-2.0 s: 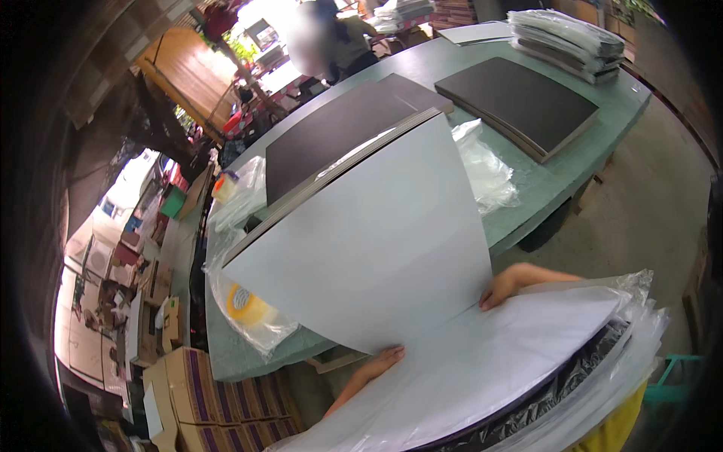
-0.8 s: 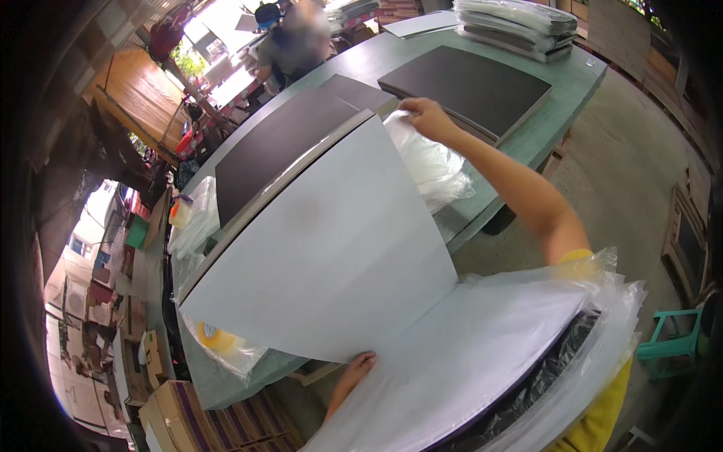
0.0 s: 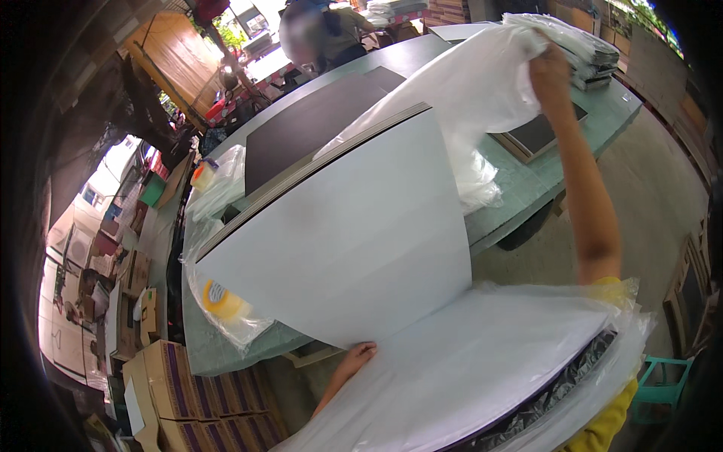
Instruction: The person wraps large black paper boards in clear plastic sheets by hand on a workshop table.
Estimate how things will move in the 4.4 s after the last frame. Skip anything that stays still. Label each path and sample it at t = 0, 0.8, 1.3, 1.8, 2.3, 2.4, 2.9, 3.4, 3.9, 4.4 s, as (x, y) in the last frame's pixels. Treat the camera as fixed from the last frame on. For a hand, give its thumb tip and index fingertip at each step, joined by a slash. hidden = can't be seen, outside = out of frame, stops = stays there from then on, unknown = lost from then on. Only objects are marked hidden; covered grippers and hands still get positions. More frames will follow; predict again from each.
clear plastic bag: (463, 96) (371, 292) (326, 274) (323, 271) (352, 266) (350, 285) (352, 291) (384, 339) (366, 352) (410, 285)
left hand: (374, 351)/(374, 347) (298, 321)/(303, 294) (265, 311)/(244, 302) (351, 303)/(342, 277) (207, 391)/(197, 387) (233, 360)/(230, 356) (302, 320)/(299, 319) (399, 362)/(393, 352) (329, 363)/(341, 350) (334, 378)/(319, 362)
right hand: (526, 56)/(517, 30) (420, 171)/(388, 192) (379, 270)/(374, 272) (362, 289)/(367, 294) (462, 177)/(456, 192) (399, 230)/(404, 241) (412, 219)/(418, 238) (391, 316)/(371, 285) (436, 401)/(428, 399) (440, 270)/(436, 254)

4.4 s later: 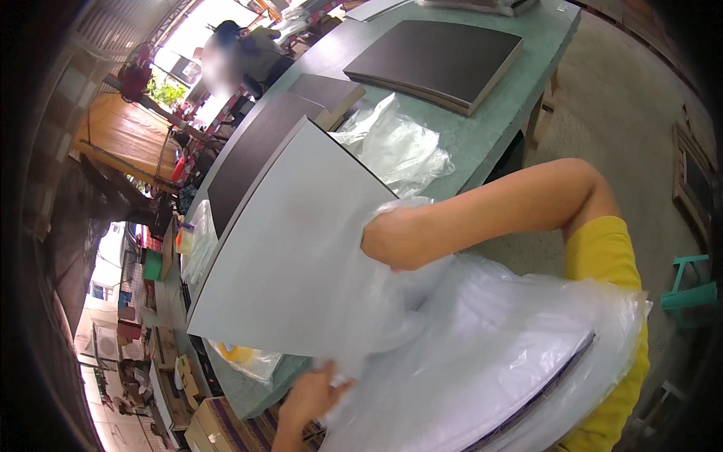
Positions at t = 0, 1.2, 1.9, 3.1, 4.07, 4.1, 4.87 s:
large black-and-white paper board: (311, 249) (311, 249) (309, 297) (445, 379) (433, 400) stops
clear plastic bag: (378, 288) (260, 326) (233, 339) (433, 388) (436, 404) stops
clear plastic bag: hidden hidden hidden (309, 411) (341, 311) (337, 315) (384, 338)
left hand: (345, 391)/(329, 380) (224, 391)/(212, 382) (215, 394)/(193, 375) (409, 397)/(422, 379) (311, 332)/(289, 321) (300, 333)/(279, 325) (363, 333)/(329, 307)
right hand: (399, 267)/(391, 251) (373, 183)/(329, 183) (391, 138)/(366, 132) (457, 357)/(437, 363) (368, 346)/(352, 328) (376, 349)/(359, 330) (350, 330)/(346, 323)

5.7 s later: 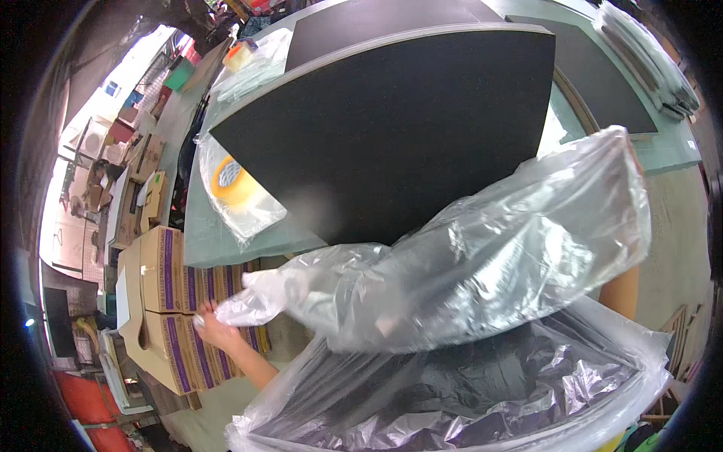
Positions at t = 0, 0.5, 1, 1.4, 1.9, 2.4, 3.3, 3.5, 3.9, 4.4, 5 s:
large black-and-white paper board: (395, 141) (395, 141) (395, 141) (395, 141) (395, 141) (395, 141) (395, 141) (395, 141) (395, 141) (385, 165) (382, 211)
clear plastic bag: (463, 271) (441, 210) (401, 273) (419, 227) (366, 215) (402, 240) (501, 227) (445, 194) (415, 221) (362, 116) (367, 170)
left hand: (209, 308)/(207, 306) (366, 221)/(368, 215) (195, 279)/(191, 275) (392, 229)/(385, 235) (430, 291)/(427, 253) (362, 248)/(387, 238) (374, 344)/(379, 337) (318, 273)/(326, 255) (308, 288)/(300, 288) (211, 194)/(200, 159) (206, 252)/(195, 237)
right hand: (590, 179)/(588, 177) (502, 147)/(499, 153) (565, 146)/(559, 148) (446, 176)/(444, 193) (493, 238)/(489, 222) (451, 314)/(443, 307) (568, 165)/(569, 161) (541, 150)/(538, 143) (573, 190)/(546, 174) (566, 67)/(531, 23) (612, 103)/(600, 75)

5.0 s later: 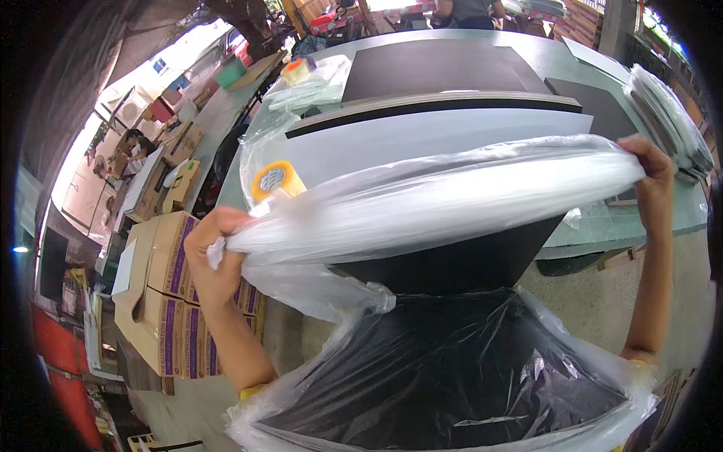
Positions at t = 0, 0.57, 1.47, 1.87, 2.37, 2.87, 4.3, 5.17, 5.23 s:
large black-and-white paper board: (441, 232) (441, 270) (461, 352) (462, 367) stops
clear plastic bag: (435, 198) (441, 276) (460, 358) (461, 372) stops
clear plastic bag: hidden hidden (344, 288) (325, 293) (415, 267) (411, 278) (407, 259) (457, 264) (455, 265)
left hand: (259, 238)/(252, 221) (316, 298)/(326, 292) (364, 397)/(395, 400) (427, 286)/(429, 282) (411, 220)/(407, 222) (401, 230)/(396, 232) (344, 225)/(341, 227) (451, 289)/(436, 282) (440, 278)/(427, 277)
right hand: (625, 171)/(618, 147) (560, 254)/(549, 254) (586, 377)/(546, 384) (493, 314)/(483, 305) (465, 267)/(461, 256) (452, 298)/(439, 276) (474, 243)/(471, 258) (478, 247)/(473, 236) (462, 267)/(457, 257)

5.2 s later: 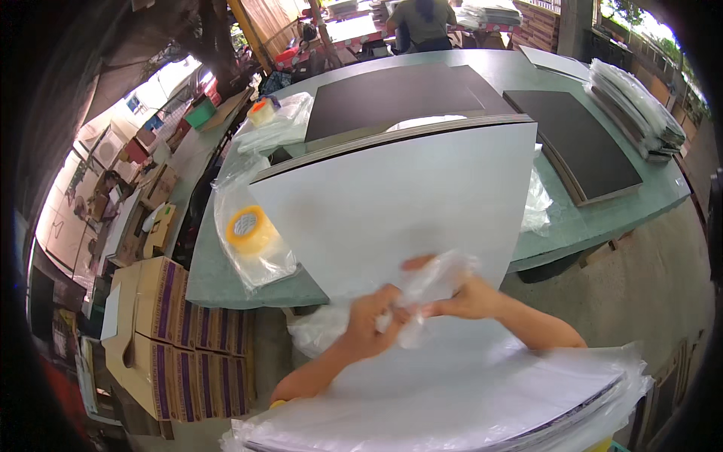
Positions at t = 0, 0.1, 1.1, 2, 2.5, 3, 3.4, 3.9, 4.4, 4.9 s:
large black-and-white paper board: (401, 209) (401, 209) (401, 209) (401, 209) (401, 209) (401, 209) (416, 230) (411, 297) (456, 374) (454, 379)
clear plastic bag: (424, 294) (422, 294) (412, 319) (478, 241) (430, 270) (375, 219) (415, 199) (412, 303) (456, 378) (451, 384)
clear plastic bag: hidden hidden hidden hidden hidden (281, 314) (288, 301) (296, 312) (301, 319) (305, 323)
left hand: (420, 317)/(406, 312) (409, 308)/(397, 309) (351, 346)/(367, 332) (317, 327)/(317, 318) (304, 319)/(304, 312) (221, 244)/(218, 225) (239, 247)/(251, 194) (284, 315)/(282, 309) (325, 323)/(323, 322) (353, 342)/(360, 336)
right hand: (440, 276)/(436, 266) (430, 295)/(425, 286) (513, 334)/(504, 332) (543, 236)/(544, 219) (533, 277)/(531, 264) (547, 187)/(524, 159) (580, 179)/(557, 137) (533, 278)/(523, 270) (508, 289)/(507, 288) (466, 327)/(465, 325)

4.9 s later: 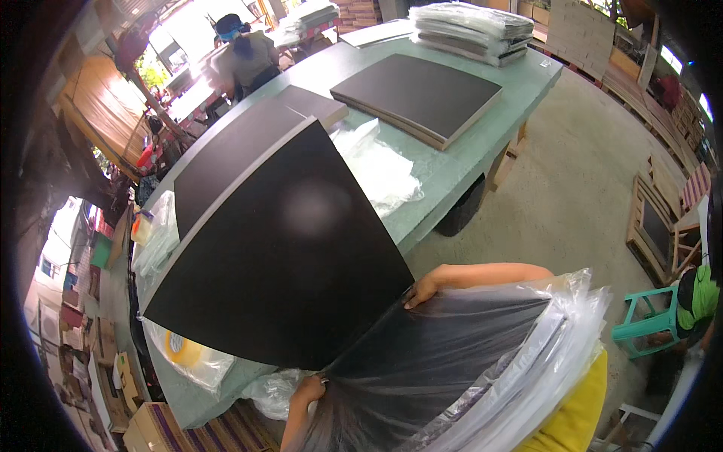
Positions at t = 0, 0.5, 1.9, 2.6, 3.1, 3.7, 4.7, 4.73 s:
large black-and-white paper board: (429, 362) (427, 378) stops
clear plastic bag: (429, 367) (432, 382) stops
clear plastic bag: (275, 393) (287, 331) (296, 341) (316, 335) (324, 321) (290, 356) (315, 343) (309, 344)
left hand: (324, 385)/(327, 376) (266, 325)/(266, 305) (259, 342)/(244, 325) (318, 351)/(309, 358) (281, 351)/(281, 356) (279, 352)/(282, 347) (307, 353)/(309, 350) (298, 354)/(300, 352)
right hand: (404, 316)/(406, 312) (306, 324)/(302, 322) (336, 332)/(345, 323) (311, 346)/(316, 335) (338, 245)/(331, 252) (303, 326)/(310, 329) (307, 284)/(329, 310) (312, 266)/(330, 297)

